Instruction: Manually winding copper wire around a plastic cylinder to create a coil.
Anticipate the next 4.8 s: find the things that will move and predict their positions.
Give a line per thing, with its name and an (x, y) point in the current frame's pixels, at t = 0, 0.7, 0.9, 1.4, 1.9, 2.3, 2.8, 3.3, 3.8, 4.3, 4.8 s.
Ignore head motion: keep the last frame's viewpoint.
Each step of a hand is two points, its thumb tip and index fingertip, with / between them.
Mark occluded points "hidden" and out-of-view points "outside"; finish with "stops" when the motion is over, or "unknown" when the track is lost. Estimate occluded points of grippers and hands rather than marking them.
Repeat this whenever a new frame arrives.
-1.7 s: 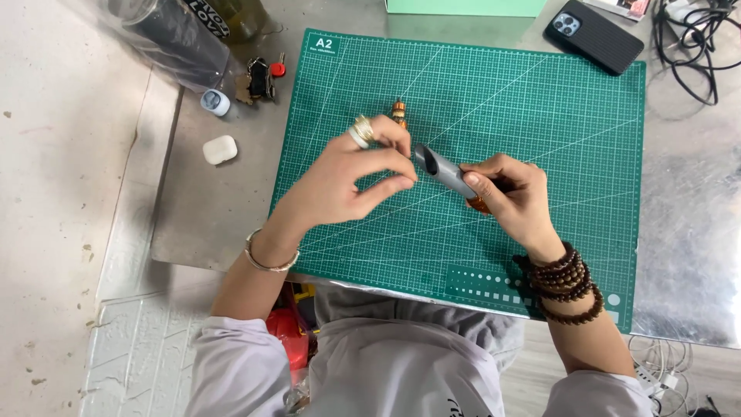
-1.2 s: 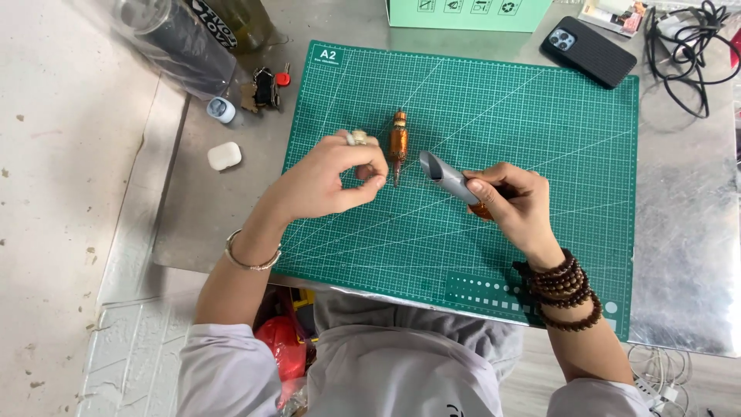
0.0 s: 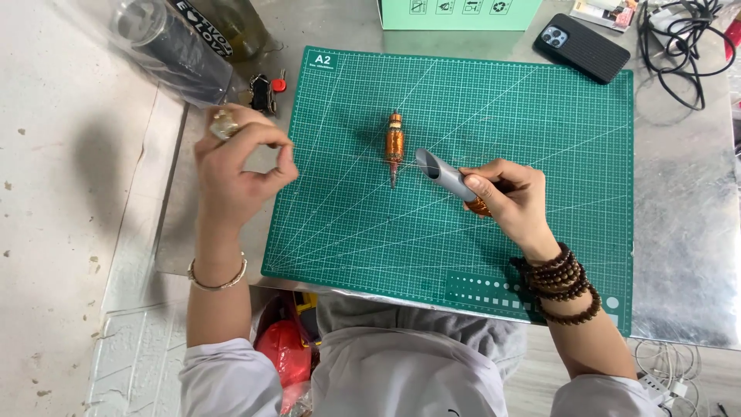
left hand: (287, 139)/(286, 149) (395, 183)/(406, 169) (400, 173)/(401, 156) (382, 155)/(386, 146) (343, 112)/(345, 112) (333, 104)/(341, 98) (405, 165)/(409, 162) (429, 173)/(437, 177) (426, 181)/(432, 177) (425, 178)/(438, 175) (436, 184)/(441, 182)
right hand: (466, 178)/(461, 179) (467, 171)/(458, 168) (469, 172)/(459, 167) (469, 175)/(457, 172) (465, 184)/(458, 182) (465, 186)/(461, 183) (469, 177)/(463, 166) (465, 180)/(465, 156) (459, 181)/(446, 170) stops

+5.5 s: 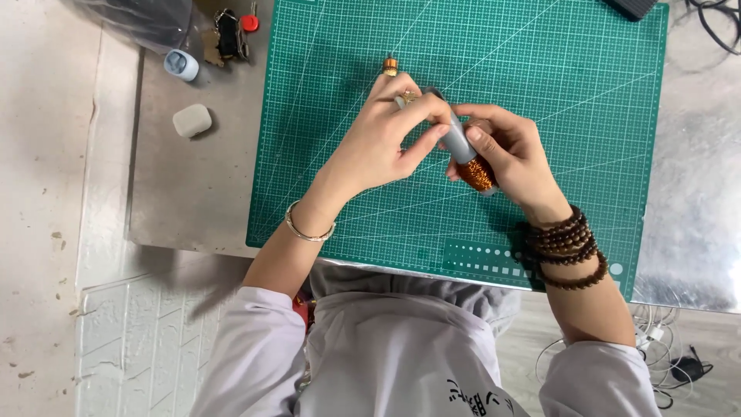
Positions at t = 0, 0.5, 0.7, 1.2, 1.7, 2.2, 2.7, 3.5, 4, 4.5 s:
gray plastic tube with copper wire coil: (459, 142) (459, 137) (460, 138) (455, 141) (455, 135) (454, 138) (450, 140) (445, 136) (449, 141) (456, 146)
left hand: (446, 130)/(444, 126) (435, 122)/(434, 126) (437, 127)/(435, 129) (439, 123)/(433, 130) (445, 125)/(432, 121) (439, 129)/(435, 129) (433, 130)/(426, 140) (439, 140)/(434, 132) (431, 138)/(425, 123) (428, 136)/(437, 135)
right hand: (470, 132)/(450, 111) (479, 128)/(453, 109) (479, 123)/(452, 115) (473, 129)/(453, 111) (473, 128)/(454, 108) (471, 129)/(455, 109) (464, 131)/(453, 113) (463, 135)/(452, 115) (465, 133)/(453, 122) (471, 130)/(453, 126)

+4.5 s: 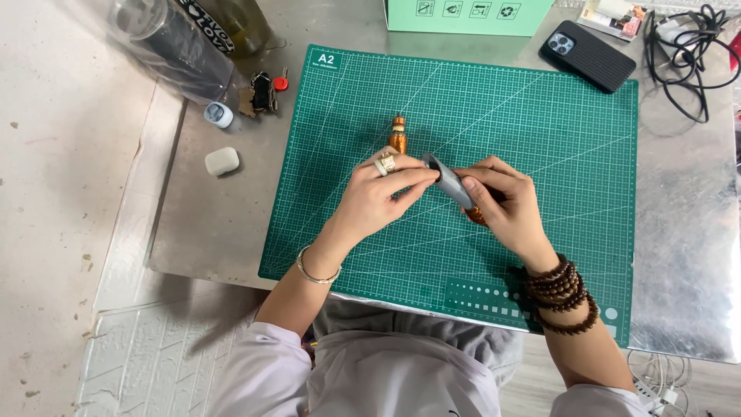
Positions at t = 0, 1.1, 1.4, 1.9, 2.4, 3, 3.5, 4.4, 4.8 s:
gray plastic tube with copper wire coil: (455, 189) (450, 194) (451, 195) (455, 193) (453, 191) (455, 194) (462, 224) (456, 192) (454, 184)
left hand: (431, 179)/(439, 179) (440, 195)/(436, 188) (443, 195)/(433, 185) (445, 191)/(432, 186) (448, 191)/(437, 185) (444, 194)/(439, 193) (452, 205)/(447, 210) (444, 184)/(442, 189) (446, 182)/(445, 183)
right hand: (469, 176)/(453, 172) (458, 186)/(445, 178) (458, 185)/(446, 178) (464, 182)/(450, 175) (465, 181)/(452, 174) (463, 182)/(454, 176) (466, 179)/(461, 174) (448, 201)/(440, 179) (451, 195)/(440, 169)

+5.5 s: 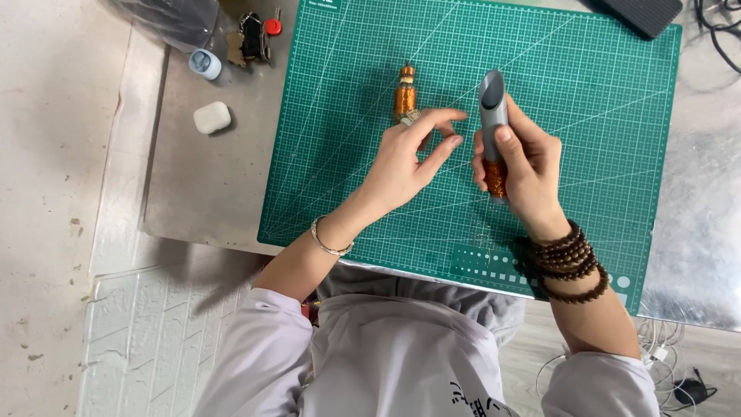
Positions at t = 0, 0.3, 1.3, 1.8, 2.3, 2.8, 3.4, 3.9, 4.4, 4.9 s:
gray plastic tube with copper wire coil: (494, 133) (514, 121) (498, 124) (493, 129) (499, 131) (485, 135) (447, 198) (463, 216) (479, 223) (476, 208)
left hand: (457, 138)/(465, 114) (468, 170)/(464, 155) (451, 208)/(451, 203) (452, 184)/(454, 175) (467, 189)/(459, 156) (475, 177)/(456, 144) (433, 236)/(418, 201) (430, 231)/(435, 193) (453, 238)/(455, 177) (452, 187)/(454, 191)
right hand: (502, 128)/(491, 85) (526, 112)/(517, 71) (514, 112)/(506, 94) (513, 117)/(504, 102) (519, 120)/(519, 106) (503, 124)/(495, 112) (474, 192)/(467, 172) (520, 255)/(552, 212) (473, 232)/(478, 188) (470, 215)/(477, 177)

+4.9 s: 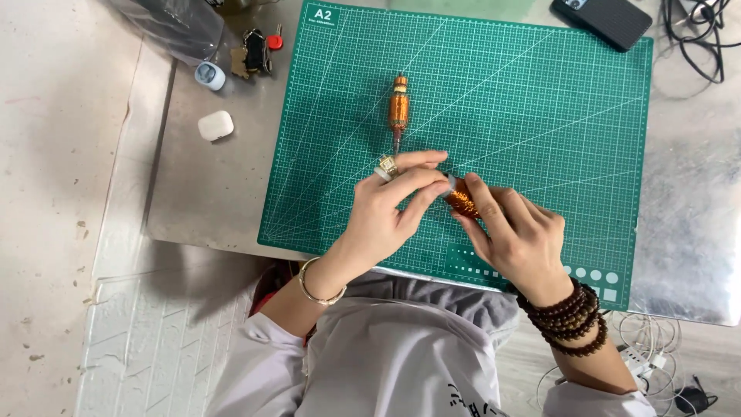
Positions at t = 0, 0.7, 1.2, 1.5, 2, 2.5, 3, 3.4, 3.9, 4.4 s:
gray plastic tube with copper wire coil: (468, 203) (503, 184) (543, 192) (475, 309) (461, 184) (540, 227) (486, 172) (481, 254) (463, 245) (449, 252)
left hand: (445, 182)/(447, 186) (425, 237)/(432, 250) (379, 237)/(379, 258) (388, 188)/(385, 210) (473, 279)/(483, 288) (414, 230)/(414, 247) (459, 243)/(454, 262) (431, 213)/(433, 238) (428, 207)/(440, 209) (422, 185)/(431, 194)
right hand: (463, 211)/(468, 175) (491, 191)/(499, 159) (556, 193)/(526, 158) (469, 328)/(436, 288) (454, 195)/(452, 173) (551, 243)/(515, 218) (475, 185)/(471, 162) (477, 275)/(451, 244) (452, 261)/(436, 224) (446, 265)/(429, 239)

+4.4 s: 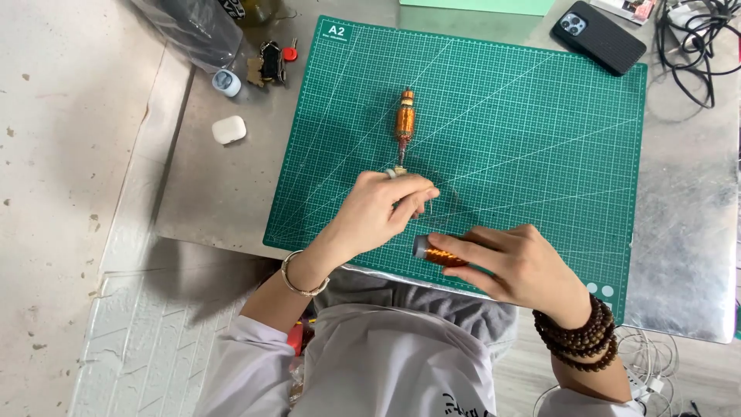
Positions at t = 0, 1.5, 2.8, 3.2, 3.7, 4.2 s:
gray plastic tube with copper wire coil: (450, 254) (489, 196) (493, 200) (491, 206) (501, 207) (481, 208)
left hand: (427, 189)/(434, 199) (441, 191)/(440, 167) (443, 193)/(454, 168) (444, 197)/(456, 180) (408, 196)/(421, 185) (427, 207)/(442, 186)
right hand: (448, 266)/(432, 241) (476, 211)/(495, 174) (504, 202)/(486, 160) (490, 208)/(473, 178) (503, 207)/(482, 185) (459, 213)/(476, 183)

